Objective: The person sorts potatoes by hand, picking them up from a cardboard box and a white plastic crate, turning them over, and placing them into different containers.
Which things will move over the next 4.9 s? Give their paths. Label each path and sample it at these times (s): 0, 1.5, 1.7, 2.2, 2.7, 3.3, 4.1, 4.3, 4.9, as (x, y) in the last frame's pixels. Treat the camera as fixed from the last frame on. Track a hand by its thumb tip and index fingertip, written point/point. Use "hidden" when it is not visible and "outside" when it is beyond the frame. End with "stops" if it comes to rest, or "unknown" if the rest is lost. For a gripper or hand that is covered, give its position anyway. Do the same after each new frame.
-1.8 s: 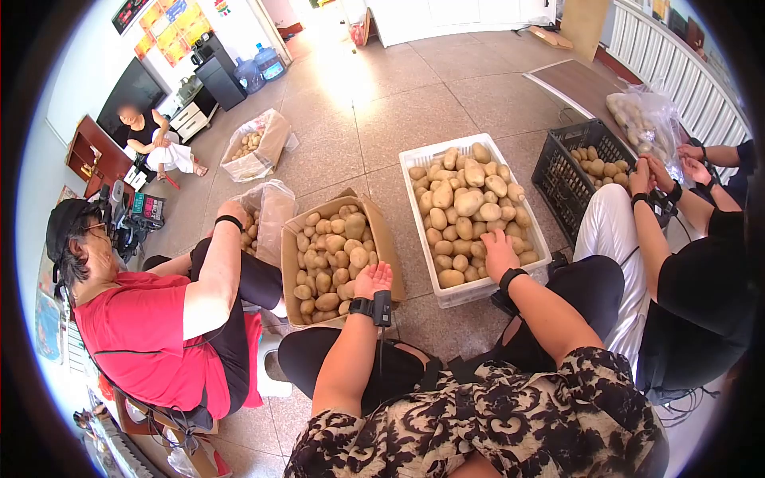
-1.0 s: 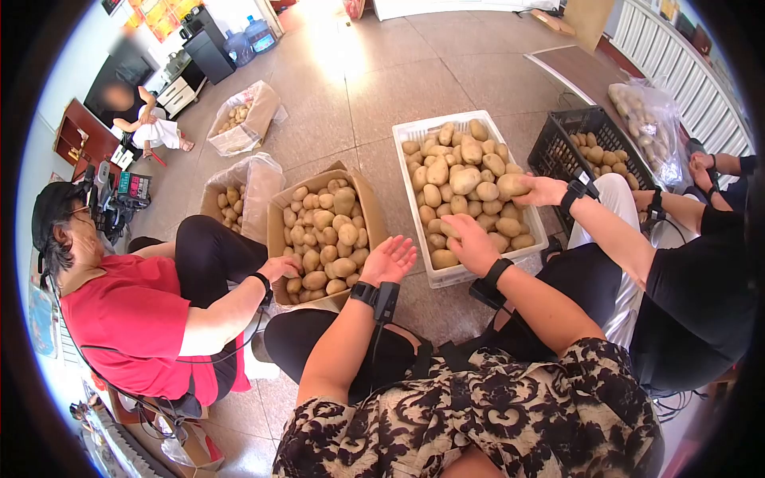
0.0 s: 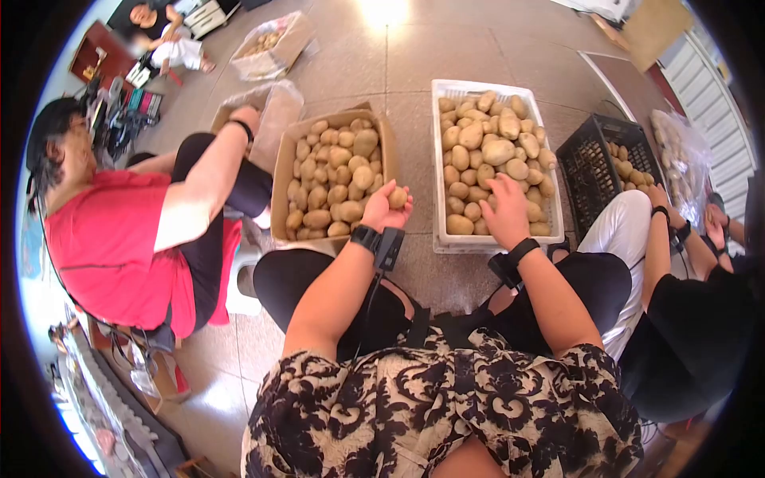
small yellow-brown potato: (398, 197) (340, 194) hidden hidden hidden hidden hidden hidden hidden
pale oval potato: hidden hidden hidden hidden hidden hidden (461, 206) (422, 223) (354, 202)
left hand: (392, 182)/(403, 188) (327, 197)/(338, 192) (332, 196)/(346, 191) (361, 189)/(374, 190) (382, 184)/(398, 185) (386, 188)/(400, 189) (423, 193)/(438, 197) (420, 199)/(426, 203) (339, 190)/(346, 193)
right hand: (485, 204)/(491, 182) (492, 221)/(498, 186) (492, 220)/(498, 186) (498, 213)/(509, 182) (532, 202)/(542, 187) (533, 209)/(542, 196) (460, 216)/(466, 202) (460, 222)/(460, 206) (491, 226)/(500, 201)

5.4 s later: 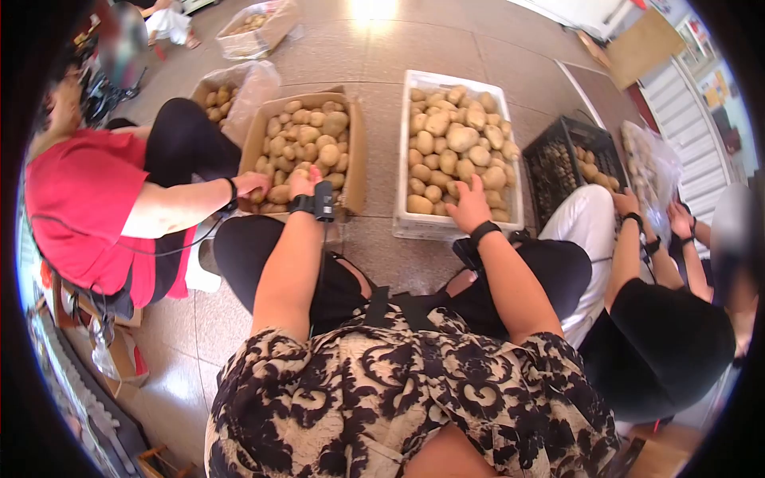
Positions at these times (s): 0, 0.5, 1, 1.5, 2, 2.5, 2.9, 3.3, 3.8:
round tan potato: hidden hidden hidden (480, 190) (460, 195) (390, 186) (338, 165) (313, 176) hidden
left hand: (298, 169)/(305, 168) (315, 167)/(323, 165) (337, 165)/(349, 165) (339, 170)/(350, 170) (349, 171)/(359, 173) (378, 162)/(389, 169) (330, 147)/(344, 153) (296, 161)/(314, 165) (283, 181)/(308, 178)
right hand: (450, 207)/(458, 184) (457, 200)/(466, 177) (485, 188)/(489, 172) (483, 194)/(486, 181) (454, 201)/(469, 190) (419, 189)/(415, 172) (440, 193)/(450, 173) (443, 200)/(454, 174) unknown

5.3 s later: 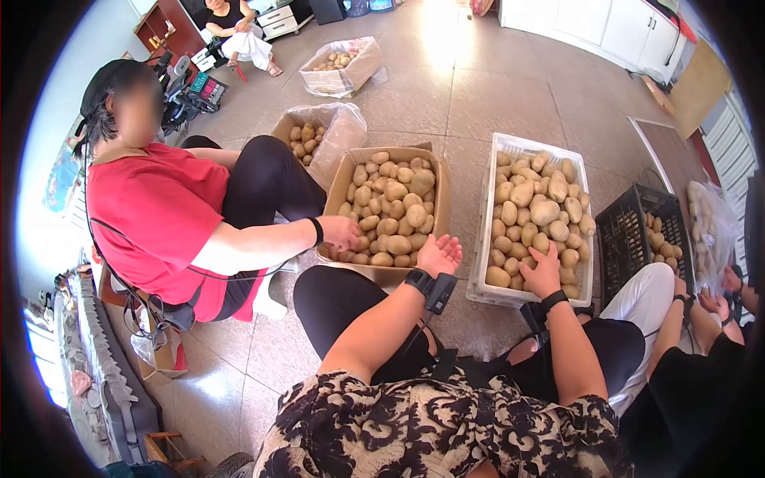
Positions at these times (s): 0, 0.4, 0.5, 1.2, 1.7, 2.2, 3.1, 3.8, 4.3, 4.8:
oblong brown potato: (530, 263) (476, 258) (468, 265) (412, 238) hidden hidden hidden hidden hidden hidden
oval tan potato: hidden hidden hidden hidden hidden hidden (545, 262) (529, 259) (506, 264) (438, 243)
left hand: (432, 234)/(448, 237) (470, 240)/(478, 243) (471, 245)/(479, 248) (396, 226)/(413, 228) (382, 233)/(394, 233) (379, 234)/(392, 231) (419, 232)/(429, 232) (452, 245)/(463, 250) (479, 252)/(491, 264) (441, 228)/(442, 231)
right hand: (522, 266)/(532, 250) (491, 281)/(490, 255) (492, 280)/(489, 255) (541, 273)/(559, 251) (542, 273)/(560, 251) (542, 271)/(558, 250) (541, 272)/(550, 254) (524, 256)/(533, 247) (502, 269)/(509, 250) (498, 279)/(500, 260)

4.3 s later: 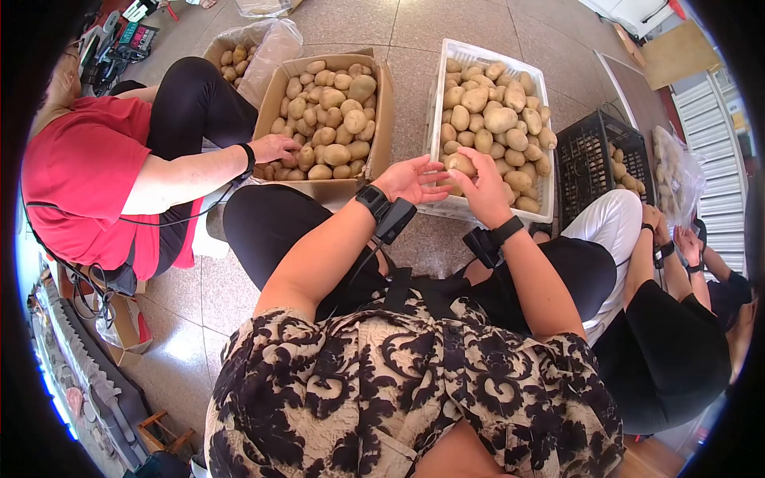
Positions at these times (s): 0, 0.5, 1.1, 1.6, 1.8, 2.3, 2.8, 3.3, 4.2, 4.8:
oval tan potato: (460, 167) (380, 148) (352, 150) hidden hidden hidden hidden hidden hidden hidden
plump tan potato: hidden hidden hidden hidden hidden hidden (501, 174) (475, 167) (349, 143) hidden
left hand: (428, 156)/(442, 169) (383, 130)/(384, 135) (337, 135)/(336, 140) (343, 153)/(335, 154) (346, 168)/(334, 166) (352, 158)/(337, 165) (359, 139)/(361, 135) (402, 141)/(407, 145) (331, 130)/(342, 133) (319, 140)/(332, 138)
right hand: (456, 173)/(464, 152) (452, 185)/(454, 163) (458, 186)/(459, 166) (483, 175)/(491, 154) (493, 183)/(506, 160) (498, 183)/(508, 162) (494, 186)/(501, 168) (467, 176)/(474, 151) (498, 188)/(516, 171) (498, 190)/(514, 173)

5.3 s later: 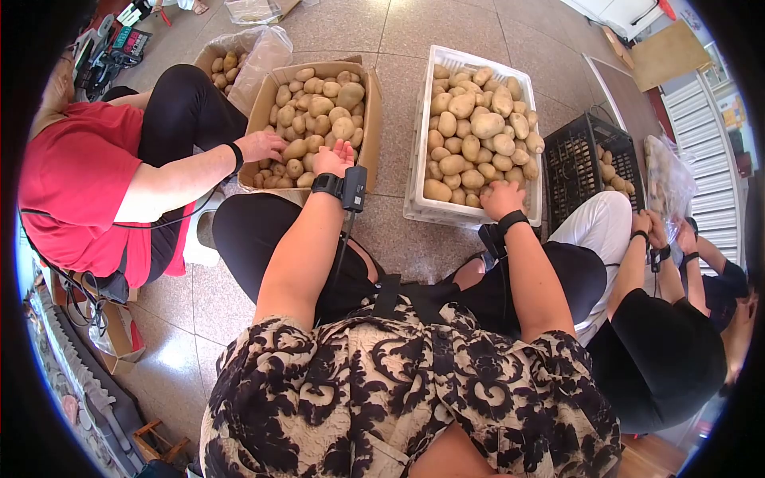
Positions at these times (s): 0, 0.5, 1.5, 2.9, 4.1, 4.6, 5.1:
oval tan potato: hidden (488, 192) (457, 172) (316, 144) hidden hidden hidden
left hand: (320, 148)/(333, 144) (338, 148)/(348, 145) (388, 154)/(397, 159) (309, 145)/(319, 141) (411, 113)/(410, 115) (408, 122)/(411, 124) (410, 124)/(415, 128)
right hand: (483, 197)/(493, 187) (482, 197)/(497, 186) (448, 178)/(458, 155) (459, 189)/(462, 166) (529, 157)/(530, 140) (499, 144)/(507, 122) (498, 154)/(509, 126)

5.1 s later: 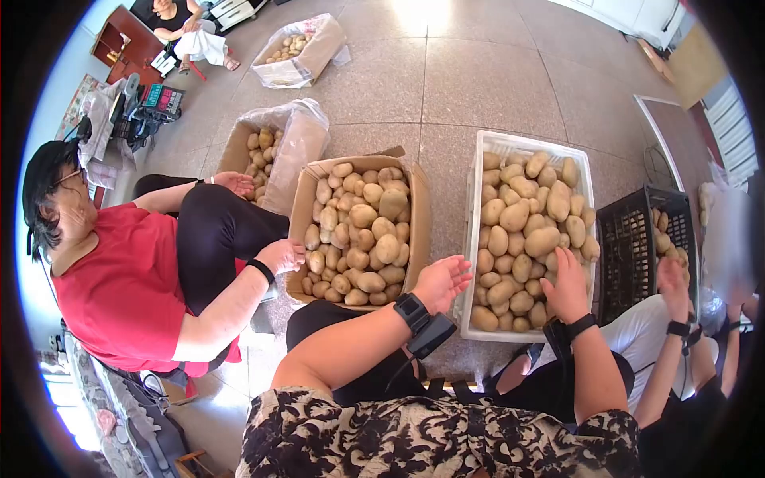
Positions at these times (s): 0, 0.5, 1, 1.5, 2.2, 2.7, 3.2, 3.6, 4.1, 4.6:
round brown potato: hidden (540, 271) (507, 292) (477, 303) (392, 260) hidden hidden hidden hidden hidden
small round potato: hidden hidden hidden hidden hidden hidden hidden (536, 290) (534, 290) (456, 310)
left hand: (455, 258)/(462, 258) (469, 261)/(475, 262) (484, 278)/(493, 283) (491, 285)/(496, 287) (405, 253)/(405, 259) (364, 249)/(380, 260) (370, 255)/(384, 260) (405, 255)/(419, 261) (426, 256)/(442, 265) (462, 273)/(473, 284)
right hand: (547, 282)/(561, 249) (537, 286)/(547, 261) (503, 312)/(511, 280) (496, 316)/(496, 290) (504, 322)/(502, 301) (510, 321)/(508, 300) (516, 317)/(518, 298) (534, 304)/(542, 282) (528, 321)/(532, 300) (508, 316)/(505, 297)

